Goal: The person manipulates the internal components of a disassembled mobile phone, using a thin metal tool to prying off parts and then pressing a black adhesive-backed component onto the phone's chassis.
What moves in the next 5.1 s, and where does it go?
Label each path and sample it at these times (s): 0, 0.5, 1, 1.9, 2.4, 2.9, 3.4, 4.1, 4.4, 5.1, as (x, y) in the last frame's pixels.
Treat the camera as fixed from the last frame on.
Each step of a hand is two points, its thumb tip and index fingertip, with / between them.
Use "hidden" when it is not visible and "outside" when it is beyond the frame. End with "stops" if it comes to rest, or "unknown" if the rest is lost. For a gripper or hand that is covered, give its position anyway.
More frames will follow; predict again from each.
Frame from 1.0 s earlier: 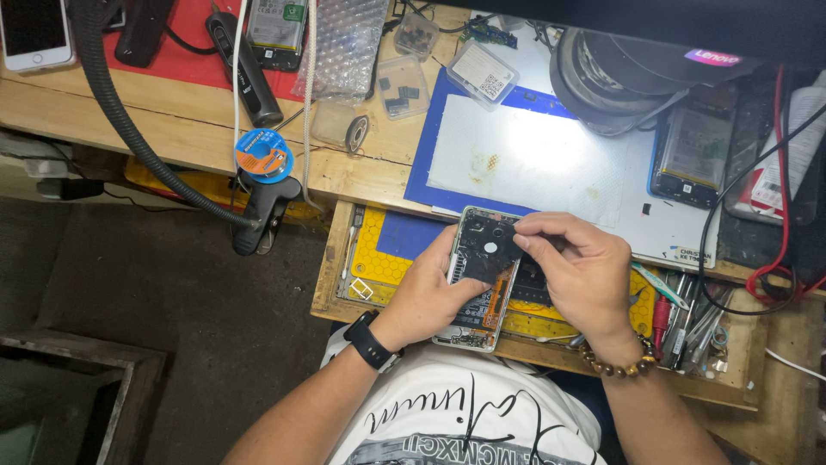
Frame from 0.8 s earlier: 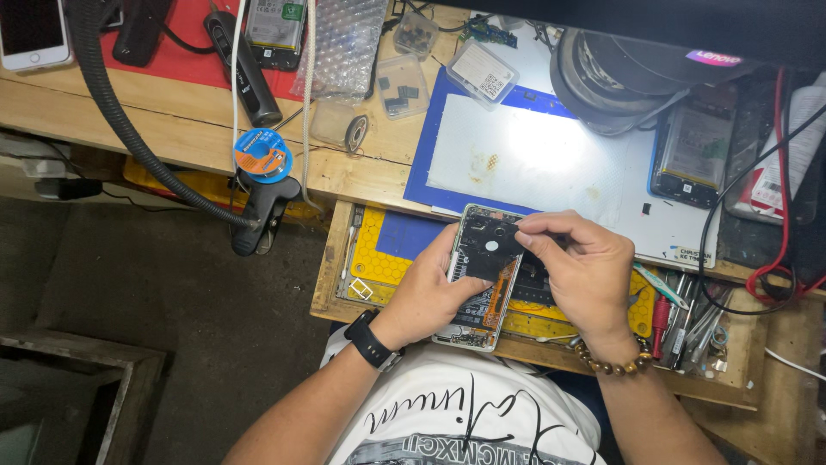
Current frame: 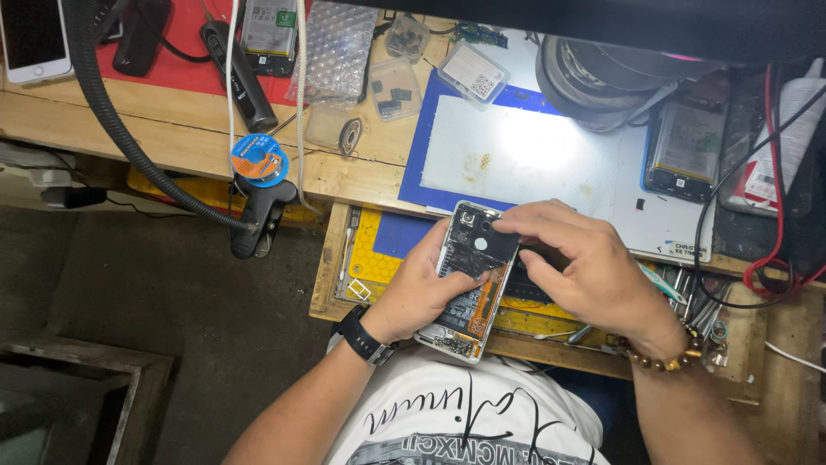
opened smartphone with exposed battery: (467, 282) (474, 281) (474, 281) (479, 282) (480, 288) (472, 303) (465, 314) (462, 326) (463, 329) (465, 339)
black phone board cover with white dot: (480, 243) (489, 245) (484, 241) (490, 245) (492, 255) (485, 261) (485, 270) (484, 282) (487, 287) (490, 298)
left hand: (485, 277)/(482, 226) (487, 274)/(481, 222) (486, 268)/(479, 222) (477, 262)/(481, 229) (480, 271)/(481, 234) (469, 276)/(475, 209) (467, 282)/(491, 222) (465, 289)/(500, 236) (468, 292)/(501, 241) (470, 301)/(508, 260)
right hand: (522, 258)/(501, 224) (516, 229)/(514, 217) (512, 238)/(506, 211) (498, 258)/(504, 232) (506, 262)/(512, 229) (526, 265)/(529, 229) (514, 272)/(516, 257) (510, 320)/(512, 276) (511, 318)/(510, 287) (516, 326)/(499, 310)

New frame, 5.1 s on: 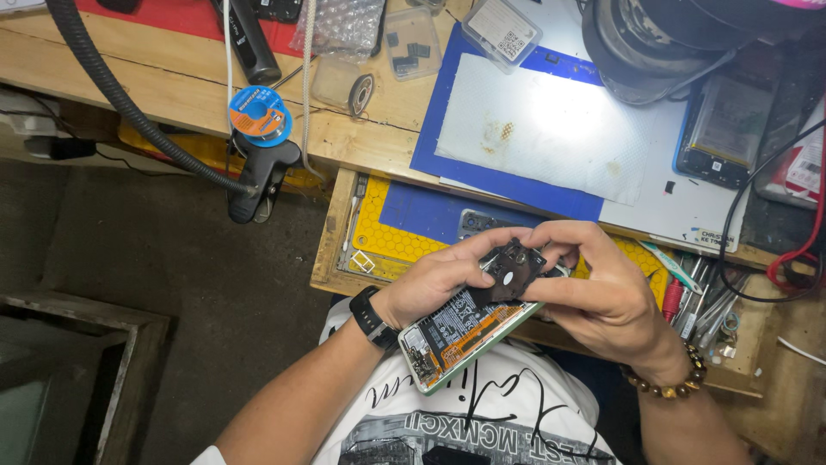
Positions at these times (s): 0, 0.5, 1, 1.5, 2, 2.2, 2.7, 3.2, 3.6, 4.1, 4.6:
opened smartphone with exposed battery: (480, 316) (478, 321) (475, 321) (480, 319) (493, 308) (504, 292) (518, 278) (522, 277) (519, 280) (508, 210) (525, 161)
black phone board cover with white dot: (508, 275) (510, 281) (510, 283) (511, 278) (515, 266) (525, 253) (537, 243) (539, 246) (536, 248) (518, 162) (538, 118)
left hand: (487, 277)/(529, 236) (485, 284)/(536, 244) (487, 283)/(535, 247) (488, 279)/(530, 237) (493, 274)/(518, 209) (503, 264)/(511, 196) (515, 263)/(514, 185) (517, 271)/(517, 192) (517, 273)/(519, 195) (510, 197)/(484, 121) (359, 216)/(358, 211)
right hand: (536, 306)/(521, 288) (531, 311)/(524, 293) (533, 306)/(531, 288) (539, 316)/(533, 291) (536, 303)/(539, 274) (540, 293)/(551, 253) (554, 257)/(594, 212) (534, 252)/(551, 209) (532, 251)/(546, 209) (531, 268)/(527, 233) (536, 211)/(525, 193)

